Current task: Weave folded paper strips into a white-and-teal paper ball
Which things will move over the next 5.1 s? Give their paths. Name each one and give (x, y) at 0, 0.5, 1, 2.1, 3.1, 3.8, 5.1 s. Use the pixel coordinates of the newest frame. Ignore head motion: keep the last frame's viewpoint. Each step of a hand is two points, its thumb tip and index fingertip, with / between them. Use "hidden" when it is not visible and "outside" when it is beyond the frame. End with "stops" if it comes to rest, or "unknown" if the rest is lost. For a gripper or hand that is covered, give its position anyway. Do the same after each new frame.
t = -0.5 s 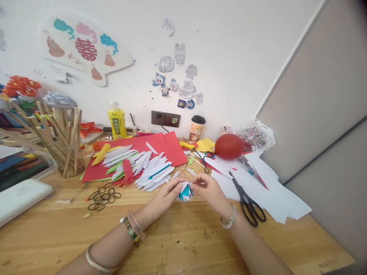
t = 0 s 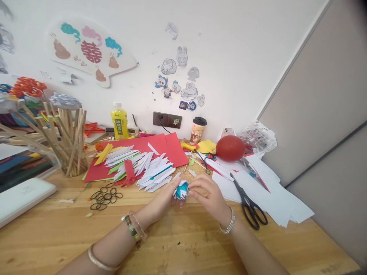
white-and-teal woven paper ball: (182, 191) (181, 200) (181, 201) (181, 200) (182, 201) (182, 200) (183, 194)
left hand: (181, 179)/(186, 192) (185, 183)/(184, 198) (186, 185)/(185, 200) (187, 189)/(186, 200) (187, 194)/(191, 200) (189, 189)/(186, 201) (185, 181)/(189, 187)
right hand: (190, 190)/(188, 189) (185, 199)/(186, 195) (186, 194)/(187, 196) (188, 193)/(187, 194) (188, 195)/(186, 196) (191, 194)/(186, 193) (191, 188)/(190, 190)

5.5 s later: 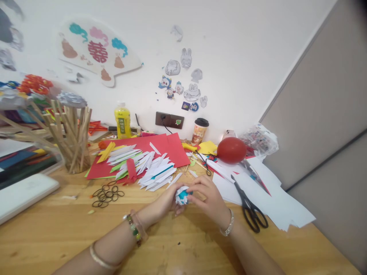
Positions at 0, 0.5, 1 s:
left hand: (186, 184)/(190, 196) (187, 194)/(192, 198) (186, 189)/(189, 197)

